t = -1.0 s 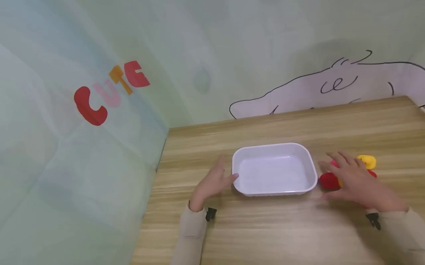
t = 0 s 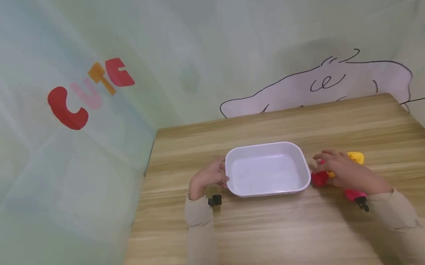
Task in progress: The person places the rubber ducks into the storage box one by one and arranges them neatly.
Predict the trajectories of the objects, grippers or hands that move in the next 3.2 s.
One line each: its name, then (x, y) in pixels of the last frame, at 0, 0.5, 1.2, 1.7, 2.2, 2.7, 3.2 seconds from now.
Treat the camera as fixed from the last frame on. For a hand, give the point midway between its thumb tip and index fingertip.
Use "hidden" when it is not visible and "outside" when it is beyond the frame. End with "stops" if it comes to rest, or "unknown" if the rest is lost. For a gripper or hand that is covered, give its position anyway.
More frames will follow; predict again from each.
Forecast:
red rubber duck: (320, 178) (322, 167) (291, 154) (267, 156) (248, 163) (243, 166) (243, 166)
right hand: (309, 178) (312, 169) (283, 157) (259, 158) (239, 163) (235, 166) (233, 165)

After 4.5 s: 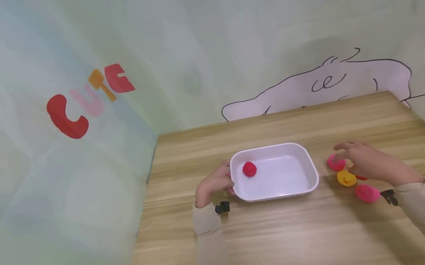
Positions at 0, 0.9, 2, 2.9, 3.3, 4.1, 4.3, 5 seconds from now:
yellow rubber duck: (347, 178) (345, 176) (302, 156) (266, 163) (265, 166) stops

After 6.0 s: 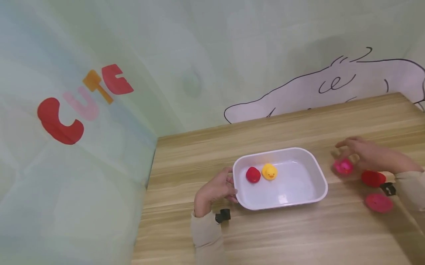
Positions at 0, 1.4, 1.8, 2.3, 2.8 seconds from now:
pink rubber duck: (343, 166) (290, 168) stops
right hand: (334, 164) (281, 168) (279, 167) (286, 168) (310, 168)

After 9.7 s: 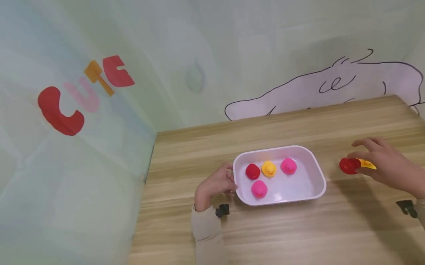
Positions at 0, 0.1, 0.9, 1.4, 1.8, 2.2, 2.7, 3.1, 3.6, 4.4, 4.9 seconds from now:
red rubber duck: (349, 166) (345, 164) (291, 176) (277, 184) stops
yellow rubber duck: (367, 163) (367, 163) (367, 163) (367, 163) (367, 163) (367, 163) (367, 163) (367, 163) (367, 163) (366, 162) (350, 158)
right hand: (342, 168) (338, 166) (285, 178) (270, 183) (268, 184) (273, 182) (295, 170) (323, 161) (350, 163) (356, 162) (342, 159)

